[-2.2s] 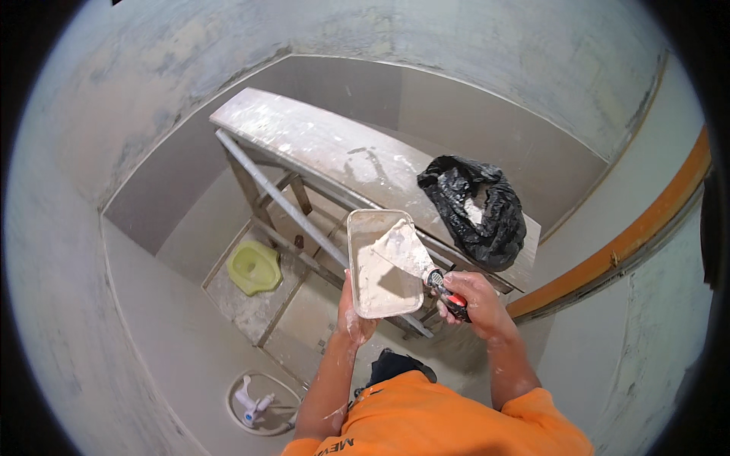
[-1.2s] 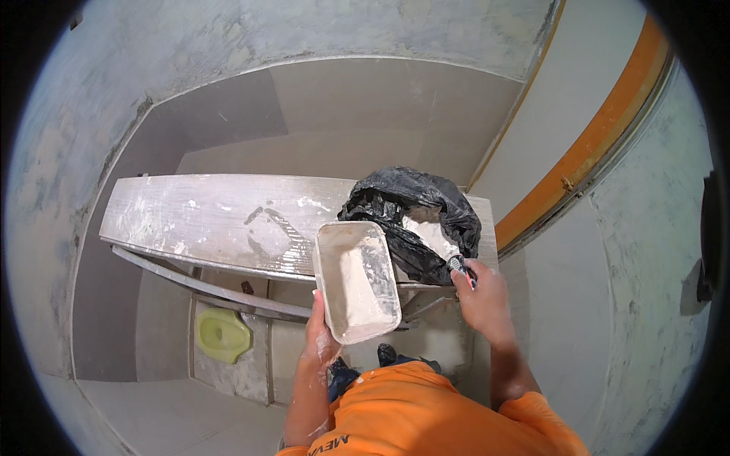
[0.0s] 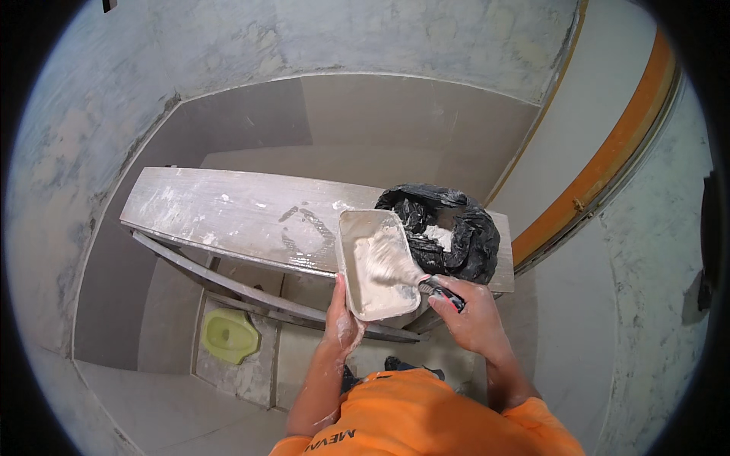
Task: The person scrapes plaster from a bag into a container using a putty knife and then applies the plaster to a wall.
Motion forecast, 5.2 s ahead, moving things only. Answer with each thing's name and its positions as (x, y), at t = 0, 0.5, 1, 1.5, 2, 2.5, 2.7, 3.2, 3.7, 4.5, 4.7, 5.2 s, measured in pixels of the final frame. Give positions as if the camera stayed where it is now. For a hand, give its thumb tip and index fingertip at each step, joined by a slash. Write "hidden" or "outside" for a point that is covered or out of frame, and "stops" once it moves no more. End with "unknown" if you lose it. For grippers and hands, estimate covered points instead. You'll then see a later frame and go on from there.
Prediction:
white rectangular plastic container: (379, 264) (390, 261) (381, 266) (376, 268) (374, 270) (320, 271) (301, 290) (272, 325) (251, 343) (238, 362) (242, 361) (246, 360)
putty knife with black and red handle: (417, 277) (456, 253) (471, 243) (455, 252) (419, 271) (342, 302) (318, 291) (283, 351) (289, 363) (268, 378) (240, 368) (238, 372)
left hand: (335, 275)/(363, 265) (344, 277)/(372, 270) (338, 280)/(364, 270) (335, 278)/(361, 268) (333, 280)/(363, 268) (286, 291)/(314, 270) (267, 313)/(290, 287) (250, 351)/(262, 325) (237, 372)/(242, 345) (238, 391)/(239, 365) (236, 393)/(239, 367) (243, 389)/(242, 369)
right hand: (438, 295)/(441, 275) (468, 278)/(475, 263) (481, 264)/(489, 253) (472, 268)/(463, 270) (441, 291)/(443, 269) (376, 325)/(355, 303) (349, 314)/(337, 292) (301, 349)/(296, 338) (301, 362)/(300, 354) (289, 370)/(270, 367) (267, 361)/(248, 361) (257, 364)/(246, 362)

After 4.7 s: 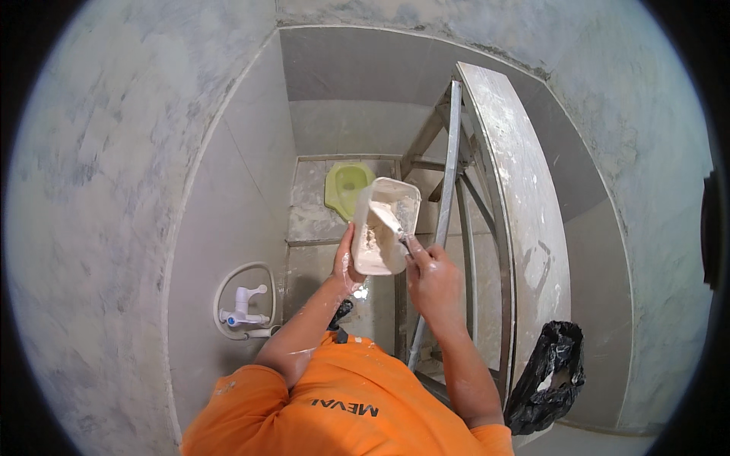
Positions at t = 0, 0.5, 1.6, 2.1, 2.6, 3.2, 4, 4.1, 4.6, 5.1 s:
white rectangular plastic container: (386, 226) (384, 229) (375, 229) (370, 210) (369, 207) (357, 208) (367, 216) (370, 215) (371, 168) (383, 171)
putty knife with black and red handle: (399, 231) (394, 231) (378, 264) (376, 240) (396, 208) (366, 244) (367, 242) (378, 217) (383, 186) (392, 207)
left hand: (348, 223)/(373, 222) (350, 229)/(371, 225) (343, 222)/(366, 221) (338, 205)/(361, 203) (335, 205)/(358, 198) (325, 210)/(346, 200) (336, 215)/(358, 211) (335, 215)/(357, 212) (330, 175)/(355, 171) (339, 177)/(370, 172)
right hand: (416, 261)/(411, 240) (412, 251)/(407, 238) (385, 274)/(383, 283) (386, 249)/(391, 247) (401, 228)/(408, 221) (375, 251)/(369, 260) (380, 262)/(376, 248) (391, 239)/(392, 233) (416, 203)/(404, 190) (419, 230)/(418, 217)

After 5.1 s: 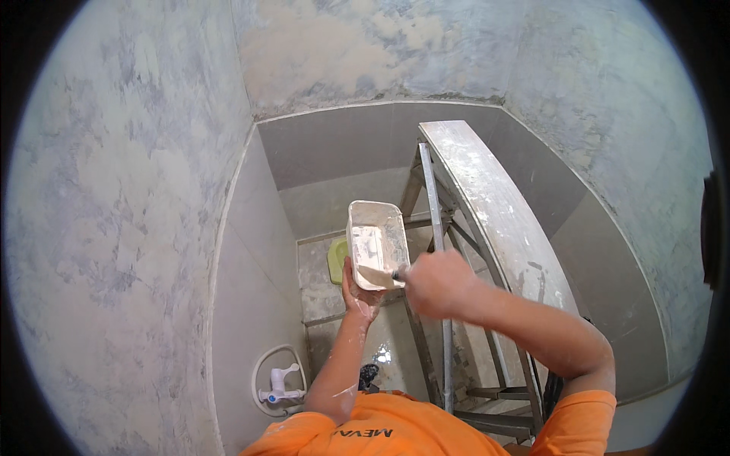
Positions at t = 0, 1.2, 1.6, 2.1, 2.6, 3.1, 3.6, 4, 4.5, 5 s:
white rectangular plastic container: (379, 244) (364, 276) (348, 258) (327, 255) (320, 234) (319, 208) (315, 189) (316, 195) (313, 197) (304, 191)
putty knife with black and red handle: (392, 275) (391, 301) (372, 263) (337, 282) (326, 253) (335, 202) (328, 180) (322, 196) (315, 197) (311, 200)
left hand: (343, 258)/(367, 247) (327, 291)/(353, 279) (313, 274)/(335, 264) (297, 262)/(315, 257) (294, 246)/(313, 240) (296, 217)/(312, 211) (294, 197)/(310, 192) (293, 200)/(309, 197) (291, 200)/(306, 199) (284, 197)/(299, 194)
right hand: (418, 287)/(416, 277) (414, 312)/(416, 304) (389, 279)/(390, 266) (346, 287)/(345, 297) (334, 256)/(335, 268) (348, 205)/(352, 206) (344, 185)/(338, 178) (338, 200)/(332, 194) (332, 200)/(326, 195) (324, 204)/(321, 198)

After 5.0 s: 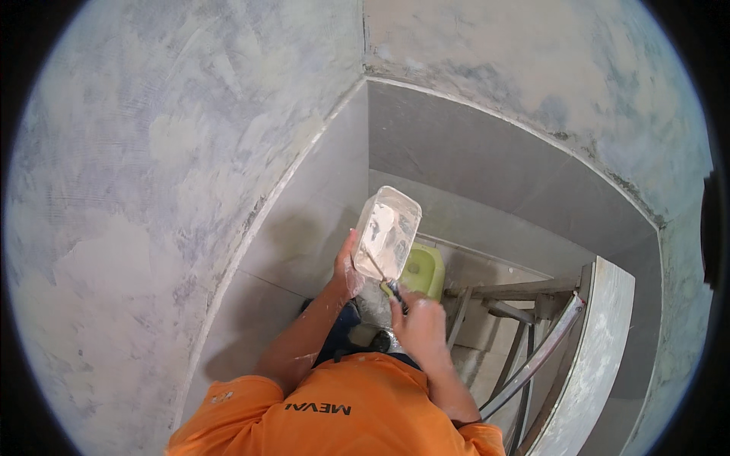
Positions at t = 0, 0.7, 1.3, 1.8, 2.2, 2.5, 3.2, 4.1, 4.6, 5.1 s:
white rectangular plastic container: (387, 233) (414, 238) (425, 239) (417, 236) (428, 207) (431, 191) (425, 188) (417, 179) (434, 186) (418, 181)
putty knife with black and red handle: (383, 279) (419, 282) (427, 280) (447, 268) (451, 257) (448, 252) (475, 246) (482, 269) (442, 266) (465, 250)
left hand: (353, 231)/(380, 229) (381, 232)/(403, 231) (392, 228)/(416, 231) (381, 229)/(407, 232) (395, 209)/(422, 203) (399, 192)/(425, 189) (392, 194)/(427, 186) (376, 184)/(409, 173) (398, 194)/(433, 184) (383, 194)/(417, 177)
right hand: (396, 302)/(399, 283) (429, 293)/(425, 294) (442, 287)/(436, 297) (456, 293)/(461, 275) (450, 299)/(460, 269) (444, 299)/(456, 268) (480, 269)/(465, 270) (481, 287)/(464, 289) (450, 282)/(433, 302) (455, 281)/(472, 256)

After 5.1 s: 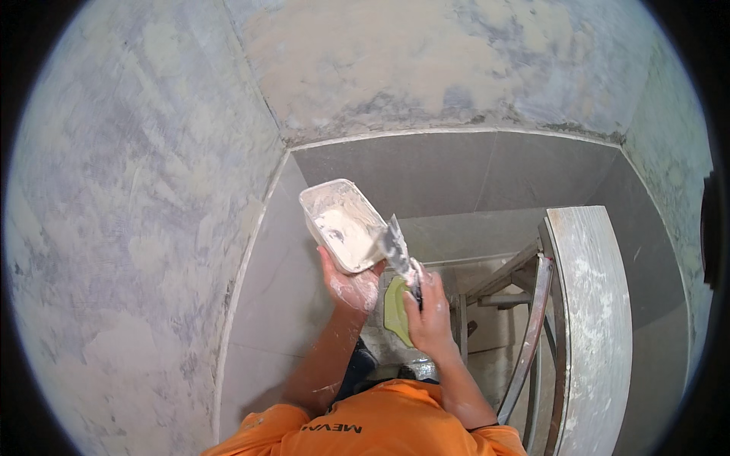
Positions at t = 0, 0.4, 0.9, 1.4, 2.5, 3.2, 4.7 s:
white rectangular plastic container: (343, 225) (340, 220) (323, 221) (347, 239) (373, 268) (372, 264) (359, 254)
putty knife with black and red handle: (406, 266) (388, 287) (414, 269) (393, 275) (397, 257) (401, 242) (379, 285)
left hand: (317, 247)/(343, 222) (315, 243)/(337, 219) (306, 246)/(331, 221) (316, 248)/(340, 233) (338, 271)/(371, 265) (338, 261)/(370, 256) (327, 257)/(357, 246)
right hand: (408, 295)/(415, 268) (400, 315)/(404, 281) (421, 291)/(420, 293) (406, 293)/(408, 283) (426, 280)/(416, 258) (427, 258)/(416, 239) (405, 300)/(400, 283)

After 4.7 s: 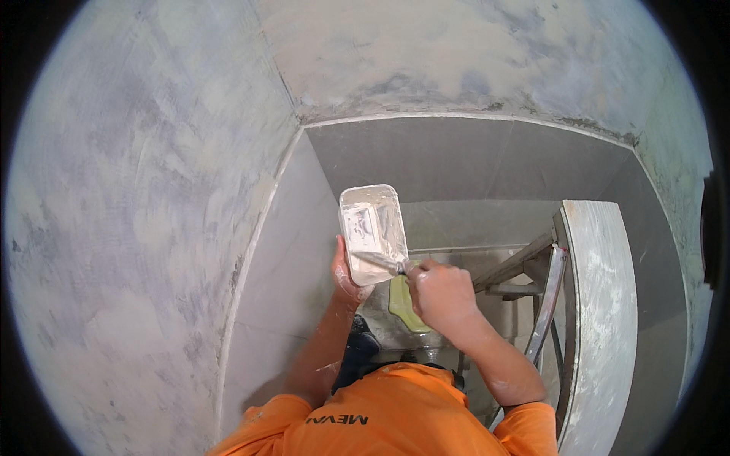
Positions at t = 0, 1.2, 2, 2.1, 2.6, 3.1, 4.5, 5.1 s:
white rectangular plastic container: (373, 234) (372, 231) (359, 182) (358, 165) (323, 85) (306, 47) (334, 71) (337, 85)
putty knife with black and red handle: (394, 266) (401, 248) (399, 175) (402, 140) (368, 55) (355, 50) (350, 41) (349, 61)
left hand: (340, 236)/(371, 226) (337, 239)/(365, 225) (326, 202)/(364, 186) (321, 184)/(361, 172) (285, 102)/(330, 91) (277, 59)/(314, 49) (300, 70)/(326, 77) (313, 77)/(333, 91)
right hand: (419, 282)/(415, 265) (413, 262)/(410, 258) (422, 197)/(418, 178) (422, 164)/(421, 160) (386, 67)/(385, 73) (383, 61)/(375, 37) (384, 35)/(390, 36) (363, 50)/(383, 53)

